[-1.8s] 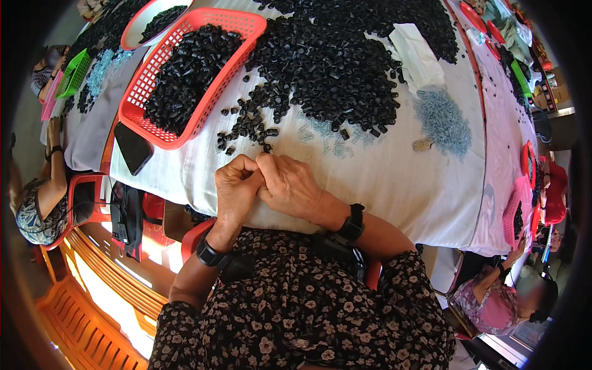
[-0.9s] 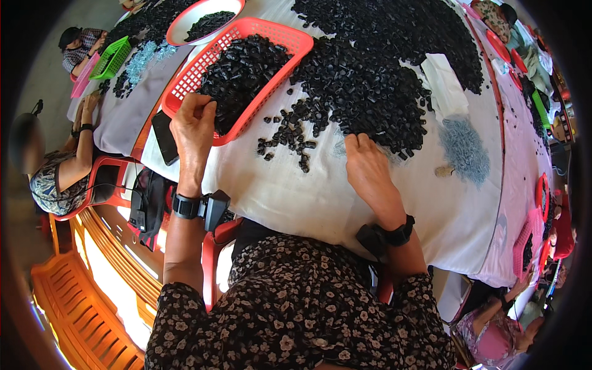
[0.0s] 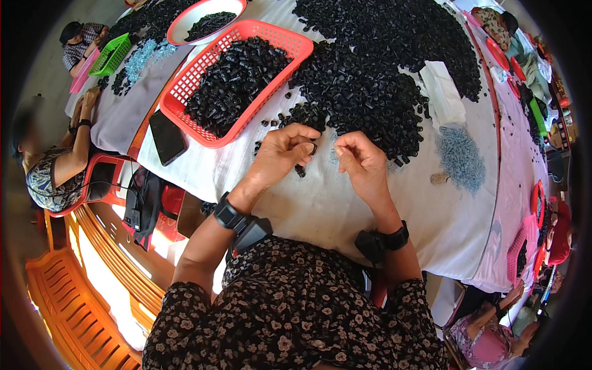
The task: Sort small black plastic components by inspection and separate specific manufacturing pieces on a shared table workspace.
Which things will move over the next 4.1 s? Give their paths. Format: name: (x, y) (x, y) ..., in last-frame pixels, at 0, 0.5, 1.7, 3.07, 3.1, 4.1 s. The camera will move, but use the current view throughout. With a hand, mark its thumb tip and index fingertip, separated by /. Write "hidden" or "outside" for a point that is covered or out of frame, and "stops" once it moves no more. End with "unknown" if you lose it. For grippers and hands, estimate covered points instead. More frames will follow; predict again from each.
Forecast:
small black plastic housing: (313, 148) (311, 165) (288, 200) (293, 184) (293, 184) hidden
tiny bluish spring: (335, 151) (319, 166) hidden hidden hidden hidden
left hand: (311, 144)/(317, 140) (302, 161)/(307, 158) (282, 201)/(285, 197) (291, 186)/(291, 183) (291, 187)/(291, 183) (297, 179)/(295, 184)
right hand: (338, 152)/(339, 149) (326, 167)/(328, 165) (330, 164)/(329, 159) (305, 179)/(301, 172) (304, 180)/(300, 173) (299, 187)/(296, 175)

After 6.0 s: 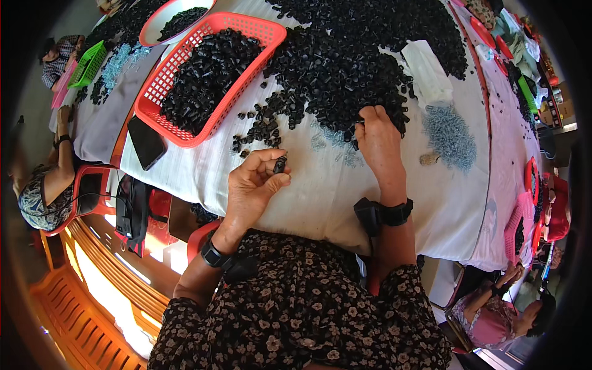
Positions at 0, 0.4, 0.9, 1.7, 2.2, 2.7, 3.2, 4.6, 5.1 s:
small black plastic housing: (279, 165) (233, 143) hidden hidden hidden hidden hidden hidden hidden
left hand: (287, 177)/(283, 152) (244, 150)/(229, 140) (190, 116)/(177, 106) (181, 135)/(176, 131) (225, 162)/(226, 158) (240, 164)/(239, 152) (280, 130)/(286, 116) (283, 120)/(282, 110) (291, 152)/(293, 141)
right hand: (362, 125)/(365, 120) (361, 116)/(365, 113) (367, 114)/(370, 109) (326, 149)/(326, 143) (329, 135)/(325, 128) (325, 126)/(329, 122) (328, 127)/(331, 122) (338, 122)/(336, 117) (322, 139)/(325, 134)

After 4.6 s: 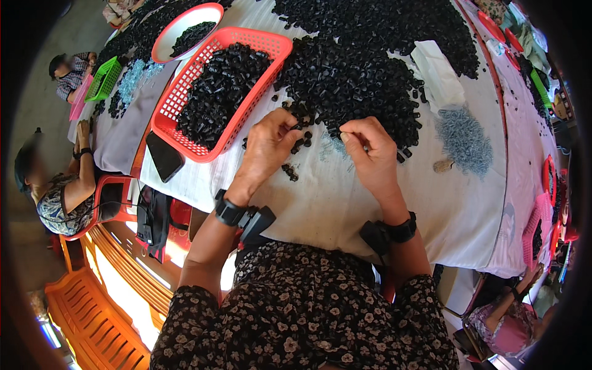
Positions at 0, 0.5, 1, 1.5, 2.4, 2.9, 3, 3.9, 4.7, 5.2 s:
small black plastic housing: hidden (301, 161) (299, 163) (308, 167) (303, 184) (295, 200) (274, 190) (270, 186) (295, 186) (297, 185)
small black plastic insert: hidden hidden hidden hidden hidden hidden hidden (294, 170) (301, 181) (300, 184)
tiny bluish spring: hidden (325, 156) (323, 158) (315, 165) hidden hidden hidden hidden hidden hidden
left hand: (296, 135)/(294, 126) (302, 168)/(303, 157) (292, 162)/(295, 155) (298, 166)/(300, 162) (301, 190)/(299, 183) (290, 203)/(291, 198) (269, 195)/(272, 190) (264, 189)/(266, 184) (293, 190)/(292, 184) (297, 191)/(294, 185)
right hand: (348, 135)/(347, 131) (332, 155)/(334, 150) (331, 155)/(331, 153) (320, 161)/(322, 159) (311, 180)/(312, 179) (318, 180)/(322, 178) (326, 165)/(326, 162) (308, 182)/(301, 174) (307, 183)/(305, 175) (307, 187)/(302, 179)

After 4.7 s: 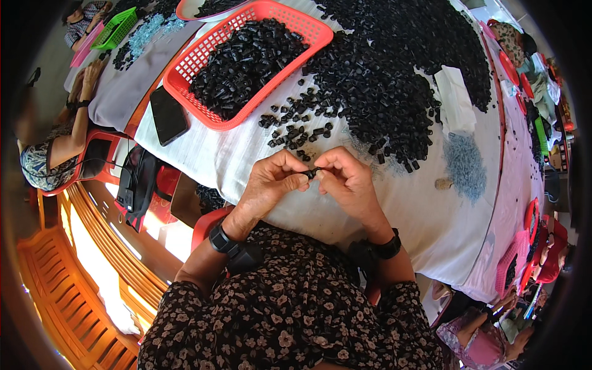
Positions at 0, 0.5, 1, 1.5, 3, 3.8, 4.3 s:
left hand: (305, 178)/(306, 171) (307, 179)/(306, 173) (309, 178)/(306, 179) (306, 174)/(306, 175) (287, 154)/(296, 144) (295, 136)/(296, 127) (303, 134)/(306, 129)
right hand: (321, 173)/(321, 165) (320, 177)/(318, 168) (309, 184)/(310, 164) (310, 180)/(312, 166) (342, 149)/(349, 147) (343, 149)/(344, 146) (343, 149)/(343, 144)

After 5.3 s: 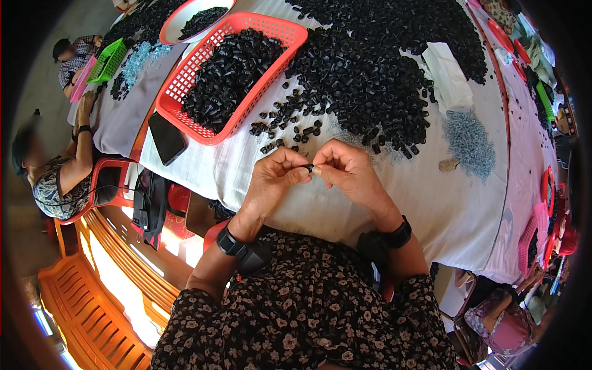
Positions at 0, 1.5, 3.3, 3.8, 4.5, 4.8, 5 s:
small black plastic housing: (308, 167) (306, 174) (307, 190) (295, 171) (306, 166) stops
small black plastic insert: hidden hidden hidden (321, 137) (317, 161) stops
left hand: (305, 170)/(306, 164) (299, 173)/(302, 170) (298, 186)/(307, 186) (286, 171)/(292, 167) (303, 167)/(305, 162) stops
right hand: (318, 167)/(322, 165) (314, 168)/(317, 167) (327, 130)/(323, 126) (326, 139)/(323, 131) (322, 158)/(317, 155) stops

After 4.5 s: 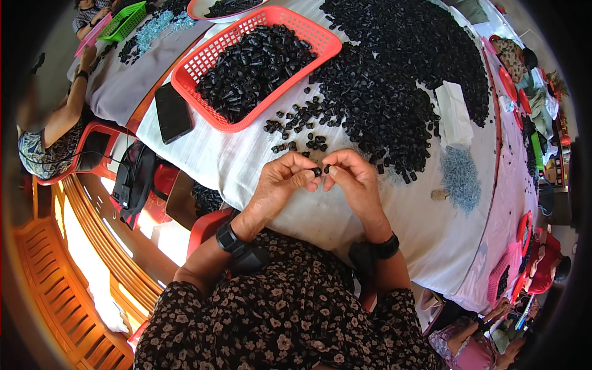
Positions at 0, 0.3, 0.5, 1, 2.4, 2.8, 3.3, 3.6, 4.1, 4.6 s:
small black plastic housing: (316, 172) (318, 173) (318, 173) (318, 173) hidden hidden (305, 156) hidden hidden hidden
left hand: (313, 172)/(315, 168) (314, 173)/(315, 170) (314, 175)/(315, 170) (313, 178)/(313, 174) (316, 170)/(313, 173) (318, 181)/(317, 182) (296, 161)/(302, 148) (240, 93)/(242, 82) (236, 80)/(235, 72) (276, 143)/(284, 137)
right hand: (332, 168)/(328, 163) (331, 170)/(329, 165) (329, 171)/(327, 166) (325, 179)/(324, 167) (316, 181)/(320, 165) (316, 187)/(317, 177) (321, 178)/(326, 167) (350, 163)/(350, 157) (350, 160)/(348, 152) (355, 156)/(356, 146)

